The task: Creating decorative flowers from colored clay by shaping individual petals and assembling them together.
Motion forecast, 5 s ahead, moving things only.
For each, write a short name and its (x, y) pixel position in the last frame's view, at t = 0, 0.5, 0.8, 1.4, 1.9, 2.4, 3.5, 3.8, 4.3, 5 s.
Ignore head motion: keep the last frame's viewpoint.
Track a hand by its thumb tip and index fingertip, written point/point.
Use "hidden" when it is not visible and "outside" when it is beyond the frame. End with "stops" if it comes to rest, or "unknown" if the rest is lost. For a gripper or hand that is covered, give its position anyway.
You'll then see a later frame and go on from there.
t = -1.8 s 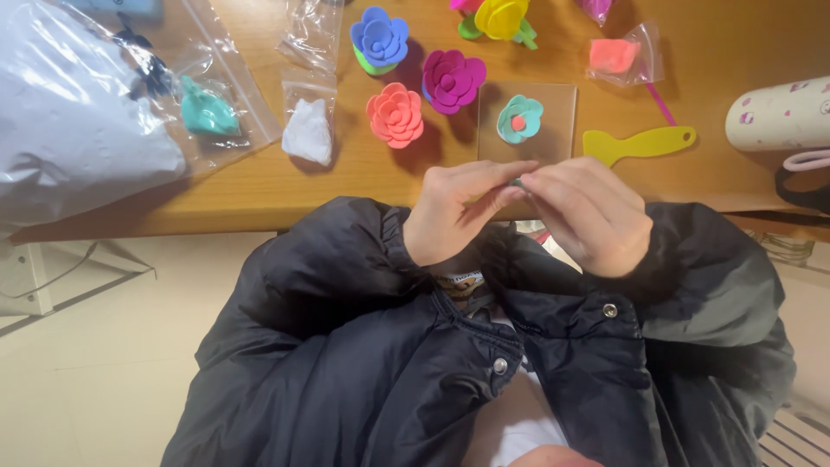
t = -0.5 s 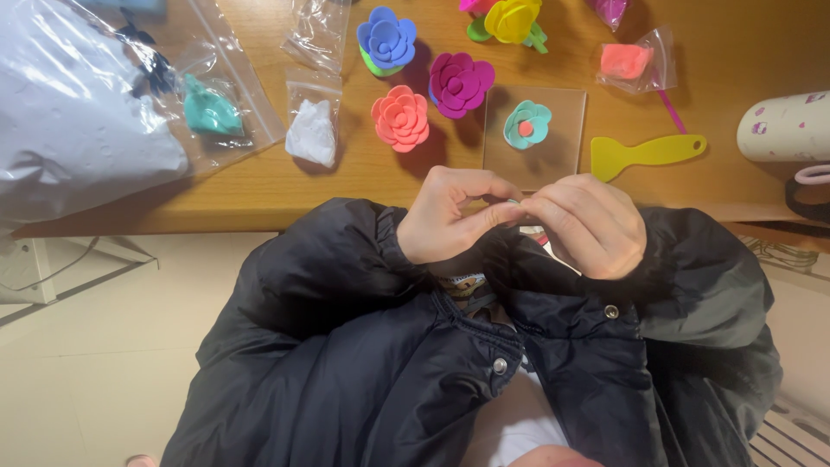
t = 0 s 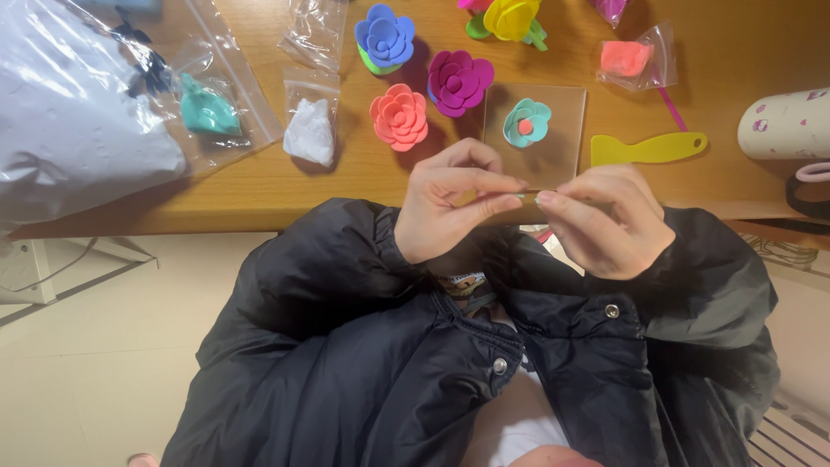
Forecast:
left hand: (510, 206)/(514, 186) (508, 210)/(518, 195) (510, 212)/(512, 206) (511, 218)/(532, 194) (511, 214)/(522, 202) (513, 205)/(520, 194) (512, 211)/(521, 195) (510, 212)/(511, 203) (510, 216)/(518, 193) (509, 203)/(527, 184)
right hand: (551, 205)/(555, 195) (545, 194)/(553, 190) (533, 207)/(545, 198) (525, 215)/(532, 200) (535, 207)/(537, 197) (555, 200)/(547, 196) (536, 204)/(548, 193) (531, 216)/(540, 198) (563, 201)/(544, 185) (533, 207)/(537, 195)

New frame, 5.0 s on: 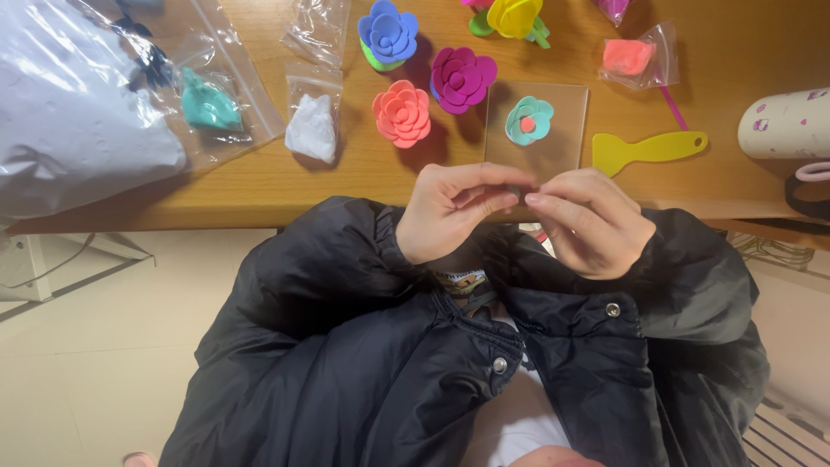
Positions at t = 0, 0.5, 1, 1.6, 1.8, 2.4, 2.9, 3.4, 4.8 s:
left hand: (510, 201)/(527, 182) (508, 205)/(520, 191) (510, 204)/(527, 195) (512, 206)/(527, 193) (508, 201)/(527, 189) (499, 197)/(519, 182) (470, 219)/(483, 216) (471, 223)/(481, 220) (475, 198)/(493, 184)
right hand: (533, 205)/(538, 193) (531, 215)/(531, 195) (532, 211)/(529, 192) (541, 205)/(525, 188) (537, 203)/(532, 183) (526, 203)/(536, 191) (483, 217)/(476, 203) (476, 215)/(488, 207) (533, 180)/(527, 168)

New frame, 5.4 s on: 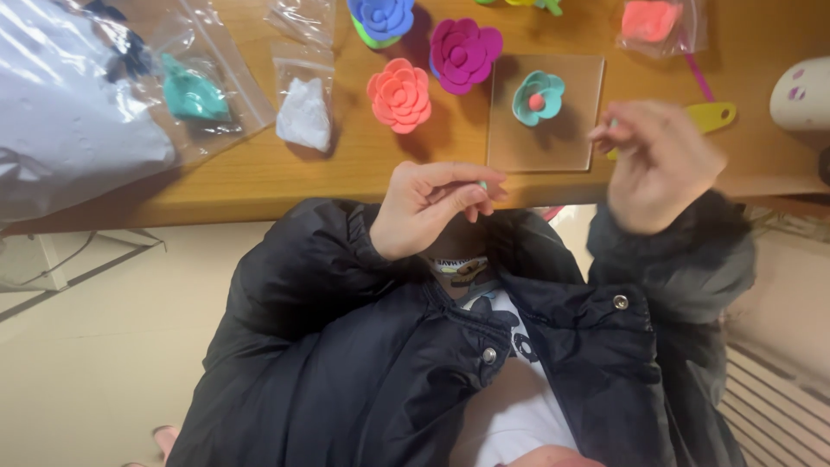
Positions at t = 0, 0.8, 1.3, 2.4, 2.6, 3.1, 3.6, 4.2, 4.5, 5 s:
yellow plastic scraper: (693, 121) (693, 121) (693, 121) (693, 121) (693, 121) (693, 121) (693, 121) (693, 121) (693, 121) (664, 136)
teal clay petal piece: (482, 185) (491, 191) (494, 189) (505, 193) hidden hidden hidden (572, 117) stops
small teal clay ball: (612, 123) (591, 90) (578, 70) stops
left hand: (475, 193)/(496, 179) (482, 200)/(493, 184) (483, 193)/(497, 180) (497, 203)/(511, 194) (498, 201)/(514, 193) (494, 200)/(509, 193) (497, 212)/(510, 203) (490, 185)/(505, 183) (492, 188)/(507, 187) (497, 184)/(508, 181)
right hand: (625, 117)/(616, 106) (582, 74)/(585, 55) (586, 61)/(589, 42) (503, 200)/(517, 184) (505, 207)/(506, 183) (500, 214)/(506, 188) (500, 216)/(504, 194) (573, 123)/(579, 108) (586, 144)/(597, 113) (659, 159)/(684, 127)

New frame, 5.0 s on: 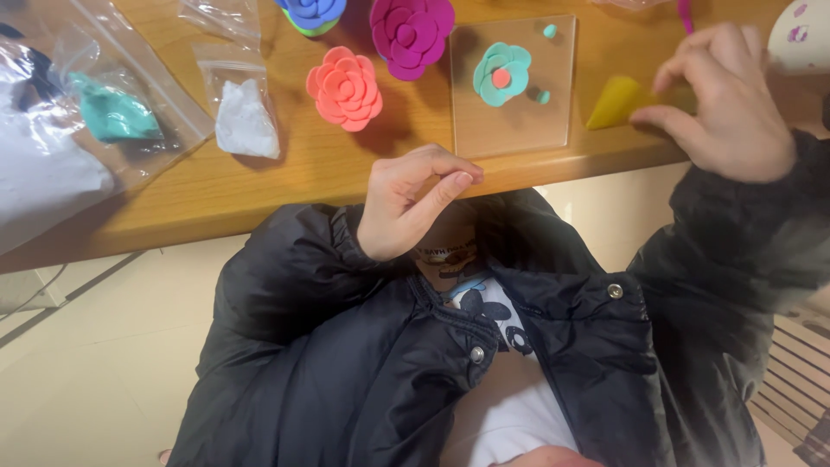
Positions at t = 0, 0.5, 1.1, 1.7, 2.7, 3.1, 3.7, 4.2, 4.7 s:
yellow plastic scraper: (646, 100) (589, 103) (580, 94) (583, 74) (584, 86) (628, 112) (629, 106) (620, 109) (611, 152)
teal clay petal piece: (543, 96) (543, 96) (543, 96) (543, 96) (543, 96) (543, 96) (546, 95) (544, 95) (548, 131)
left hand: (462, 178)/(473, 173) (456, 176)/(468, 173) (457, 175)/(469, 173) (459, 172)/(472, 168) (458, 176)/(469, 172) (514, 190)/(532, 154) (556, 180)/(550, 94) (554, 181)/(550, 96) (535, 175)/(552, 133)
right hand: (643, 124)/(668, 86) (605, 130)/(559, 86) (583, 131)/(544, 91) (586, 127)/(541, 89) (585, 133)/(550, 94) (623, 115)/(628, 99) (610, 111)/(609, 95) (603, 112)/(601, 96) (611, 144)/(600, 130)

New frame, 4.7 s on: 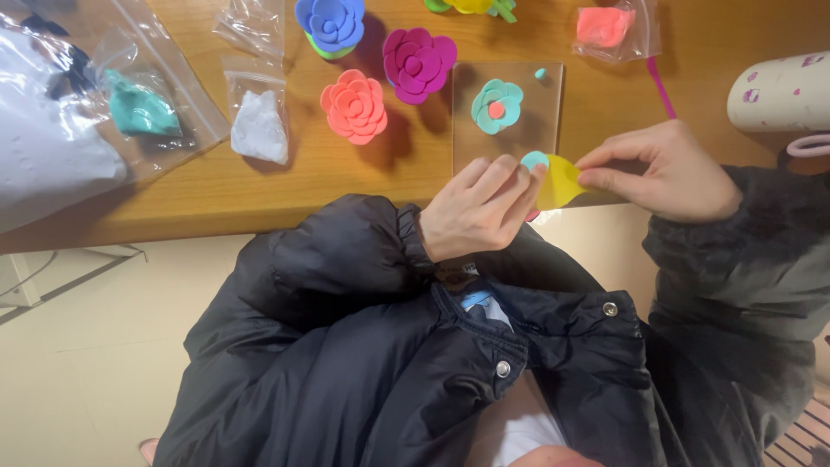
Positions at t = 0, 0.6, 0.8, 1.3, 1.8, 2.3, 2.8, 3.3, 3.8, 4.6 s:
yellow plastic scraper: (586, 179) (610, 129) (610, 126) (585, 116) stops
teal clay petal piece: (534, 162) (520, 178) (518, 184) (532, 198) (538, 152) (516, 146) (519, 142) (507, 133) (502, 129) (496, 123)
left hand: (521, 201)/(536, 162) (499, 213)/(524, 171) (498, 216)/(521, 179) (520, 204)/(522, 185) (496, 171)/(488, 128) (501, 160)/(492, 91) (497, 161)/(489, 95) (493, 161)/(483, 89) (495, 163)/(485, 90) (494, 164)/(488, 83)
right hand: (590, 179)/(581, 167) (606, 116)/(622, 94) (609, 110)/(625, 90) (525, 211)/(545, 176) (552, 157)/(547, 147) (545, 156)/(531, 138) (540, 149)/(530, 132) (530, 141)/(518, 131) (526, 140)/(514, 125) (514, 120)/(509, 114)

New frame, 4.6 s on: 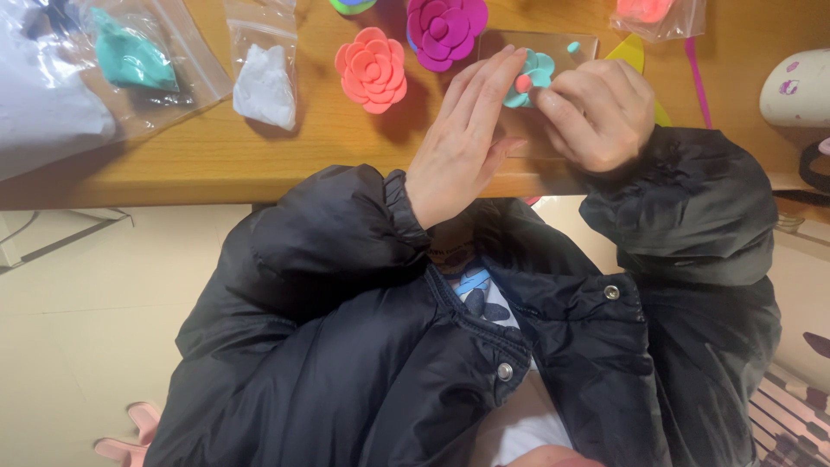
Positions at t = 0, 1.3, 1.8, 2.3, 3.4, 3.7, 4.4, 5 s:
small bag of teal clay: (132, 56) (132, 56) (132, 56) (84, 63) (424, 225) (432, 214) (442, 232) (439, 229)
teal clay petal piece: (533, 97) (514, 119) stops
left hand: (516, 144)/(522, 53) (501, 143)/(516, 103) (318, 128)/(308, 115) (140, 54)/outside (414, 219)/(421, 189) (414, 223)/(427, 187) (425, 235)/(441, 197) (429, 239)/(444, 199)
right hand: (542, 97)/(539, 90) (578, 69)/(575, 40) (617, 192)/(621, 188) (495, 191)/(499, 189) (477, 219)/(471, 210) (466, 226)/(466, 211) (483, 218)/(473, 211) (465, 222)/(465, 206)

